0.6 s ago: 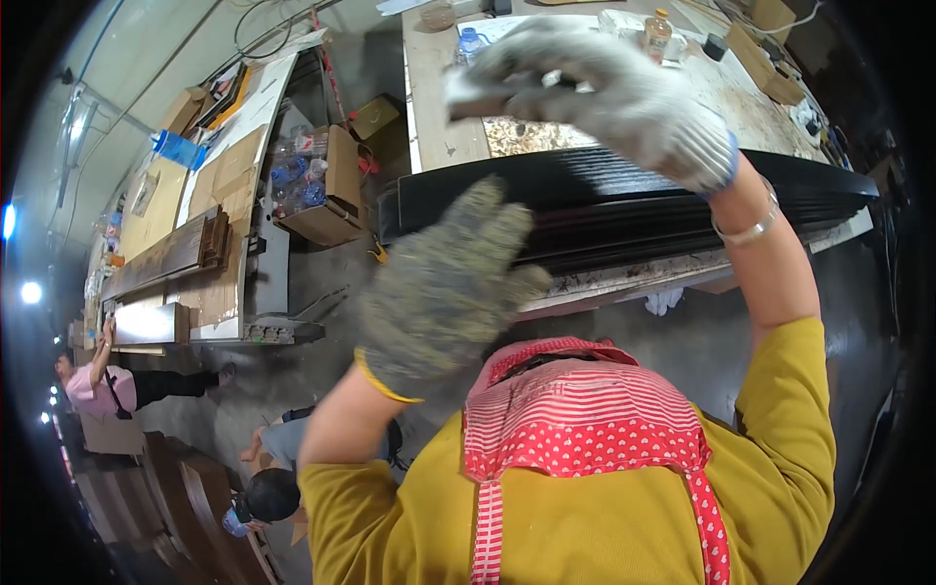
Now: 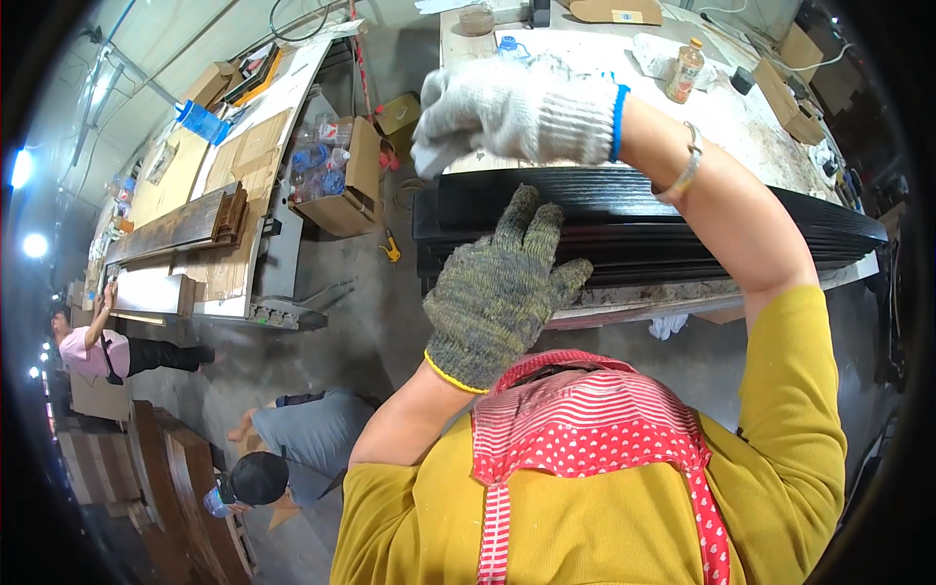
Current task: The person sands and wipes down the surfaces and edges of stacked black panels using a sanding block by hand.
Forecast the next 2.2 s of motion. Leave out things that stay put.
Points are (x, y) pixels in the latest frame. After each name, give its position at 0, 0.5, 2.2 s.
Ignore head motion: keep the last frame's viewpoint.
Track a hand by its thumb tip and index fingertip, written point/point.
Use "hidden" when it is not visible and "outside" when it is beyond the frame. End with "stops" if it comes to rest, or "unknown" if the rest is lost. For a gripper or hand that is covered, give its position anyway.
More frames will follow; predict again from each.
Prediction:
small sanding block: (430, 158) (441, 159) (832, 199)
left hand: (580, 272)/(546, 210) (571, 275)/(543, 218) (821, 246)/(816, 214)
right hand: (447, 166)/(421, 163) (444, 156)/(461, 140) (838, 201)/(832, 191)

